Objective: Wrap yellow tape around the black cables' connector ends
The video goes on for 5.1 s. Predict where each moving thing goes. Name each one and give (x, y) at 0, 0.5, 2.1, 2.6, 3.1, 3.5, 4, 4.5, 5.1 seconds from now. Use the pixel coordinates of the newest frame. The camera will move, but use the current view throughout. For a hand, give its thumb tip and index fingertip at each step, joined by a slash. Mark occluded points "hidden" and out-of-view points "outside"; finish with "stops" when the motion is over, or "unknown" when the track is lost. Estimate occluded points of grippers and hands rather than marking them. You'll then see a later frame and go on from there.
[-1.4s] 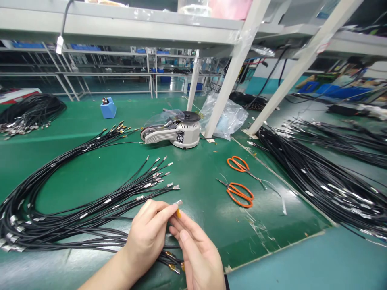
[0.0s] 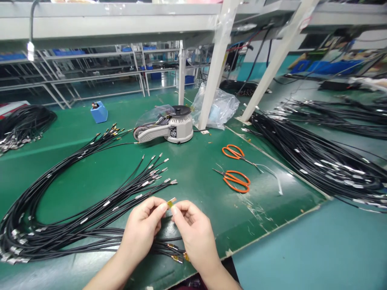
black cable with metal connector: (174, 200) (172, 200) (183, 237) hidden hidden hidden hidden hidden hidden
black cable with metal connector: hidden hidden (168, 183) (171, 189) (168, 192) (171, 198) stops
piece of yellow tape: (170, 204) (169, 204) (187, 237) hidden hidden hidden hidden hidden hidden
piece of yellow tape: hidden hidden hidden hidden (195, 111) (175, 208) (172, 209) (172, 209) (171, 206)
left hand: (170, 202)/(166, 213) (169, 202)/(166, 215) (165, 190)/(167, 197) (171, 194)/(171, 195) (163, 202)/(168, 195) (163, 208)/(170, 209) (160, 212)/(173, 208) (159, 213)/(172, 204) (162, 210)/(169, 203)
right hand: (172, 207)/(171, 212) (171, 206)/(170, 212) (201, 237)/(204, 252) (200, 110)/(196, 113) (196, 105)/(193, 108) (181, 224)/(175, 213) (177, 224)/(172, 210) (177, 221)/(171, 209) (176, 220)/(171, 208)

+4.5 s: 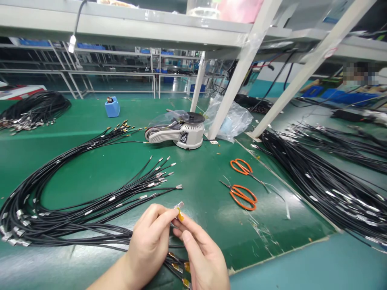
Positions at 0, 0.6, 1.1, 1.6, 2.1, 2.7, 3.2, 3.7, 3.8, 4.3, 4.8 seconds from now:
black cable with metal connector: (179, 205) (179, 204) (178, 203) (179, 203) (177, 206) (177, 205) (177, 210) (176, 227) (174, 232) (188, 228) (191, 235)
piece of yellow tape: (180, 216) (179, 212) (178, 210) (177, 208) (175, 210) (174, 208) (174, 214) (173, 229) (173, 233) (186, 228) (187, 234)
left hand: (167, 217)/(182, 210) (170, 215)/(178, 209) (169, 214)/(177, 206) (170, 213)/(177, 208) (170, 210)/(173, 216) (177, 209)/(170, 219) (178, 213)/(172, 226) (178, 228)/(170, 240) (178, 233)/(169, 245) (183, 233)/(188, 236) (183, 234)/(190, 238)
right hand: (185, 229)/(179, 215) (185, 228)/(178, 214) (185, 228)/(178, 212) (180, 210)/(180, 212) (179, 213)/(178, 218) (178, 212)/(178, 218) (178, 216)/(178, 224) (175, 231)/(177, 223) (173, 235)/(175, 232) (196, 231)/(194, 233) (198, 241)/(196, 243)

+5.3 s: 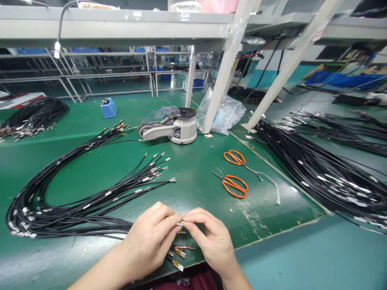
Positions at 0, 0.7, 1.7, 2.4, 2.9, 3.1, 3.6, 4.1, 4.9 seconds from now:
black cable with metal connector: (181, 222) (181, 223) (175, 233) (175, 233) (175, 233) (175, 233) hidden hidden hidden
piece of yellow tape: (180, 222) (177, 223) (180, 233) (180, 233) (180, 233) (180, 233) hidden hidden hidden
piece of yellow tape: hidden hidden hidden hidden (199, 110) (195, 129) (155, 201) (145, 202) (143, 202)
left hand: (175, 227)/(185, 221) (169, 223)/(176, 221) (149, 200)/(153, 200) unknown

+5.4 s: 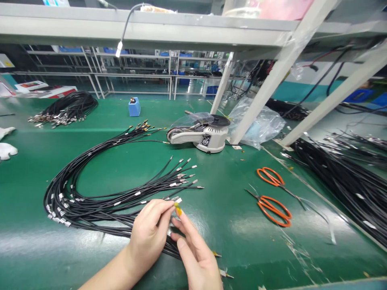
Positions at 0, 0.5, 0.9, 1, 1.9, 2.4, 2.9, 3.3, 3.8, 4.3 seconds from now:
black cable with metal connector: (178, 201) (178, 202) (177, 202) (177, 203) (175, 205) (174, 209) (179, 216) (183, 225) (180, 225) (177, 229)
piece of yellow tape: (178, 209) (178, 208) (175, 207) (175, 208) (172, 209) (171, 210) (177, 216) (181, 225) (180, 225) hidden
left hand: (170, 209)/(177, 204) (171, 211)/(177, 207) (170, 208)/(173, 212) (170, 207)/(173, 214) (176, 208)/(170, 218) (173, 209)/(167, 223) (172, 214)/(173, 222) (174, 226)/(179, 228) (176, 226)/(178, 229) (175, 225)/(172, 240)
right hand: (182, 235)/(180, 215) (180, 211)/(180, 216) (180, 213)/(178, 216) (180, 213)/(177, 216) (178, 213)/(175, 217) (177, 213)/(174, 217) (198, 215)/(194, 208) (186, 228)/(183, 220) (185, 227)/(180, 225) (185, 233)/(175, 230)

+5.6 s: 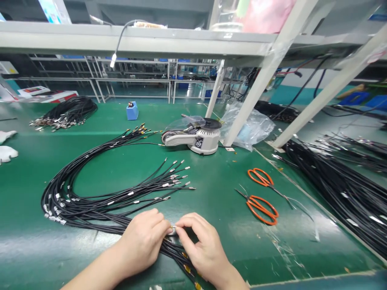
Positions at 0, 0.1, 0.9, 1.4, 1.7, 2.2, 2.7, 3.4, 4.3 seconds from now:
piece of yellow tape: hidden hidden hidden hidden (229, 118) (167, 202) stops
left hand: (169, 227)/(169, 234) (167, 231)/(166, 238) (162, 199)/(165, 204) (171, 172)/(173, 168) unknown
right hand: (180, 226)/(176, 230) (180, 232)/(177, 237) (230, 184)/(225, 185) (230, 114)/(230, 115) (234, 111)/(231, 113) (167, 225)/(171, 207) (157, 227)/(167, 203) (157, 229)/(166, 204) (158, 223)/(166, 202)

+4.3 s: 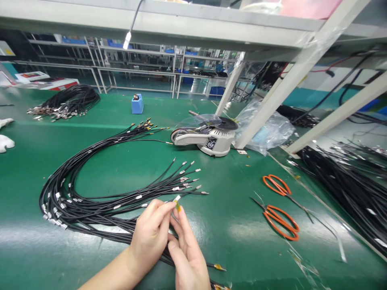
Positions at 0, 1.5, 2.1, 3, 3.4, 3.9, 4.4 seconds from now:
black cable with metal connector: (177, 199) (177, 204) (176, 204) (174, 209) (170, 212) (173, 213) (178, 214)
piece of yellow tape: (178, 207) (174, 208) (173, 207) (172, 212) (169, 213) (172, 216) (176, 213)
left hand: (166, 212)/(177, 205) (173, 207)/(170, 215) (176, 208)/(171, 218) (175, 210)/(164, 226) (172, 213)/(163, 225) (175, 217)/(165, 227) (180, 215)/(176, 222)
right hand: (171, 234)/(177, 209) (179, 210)/(176, 216) (178, 209)/(175, 214) (183, 208)/(177, 203) (172, 212)/(172, 213) (179, 209)/(176, 215) (180, 204)/(179, 216)

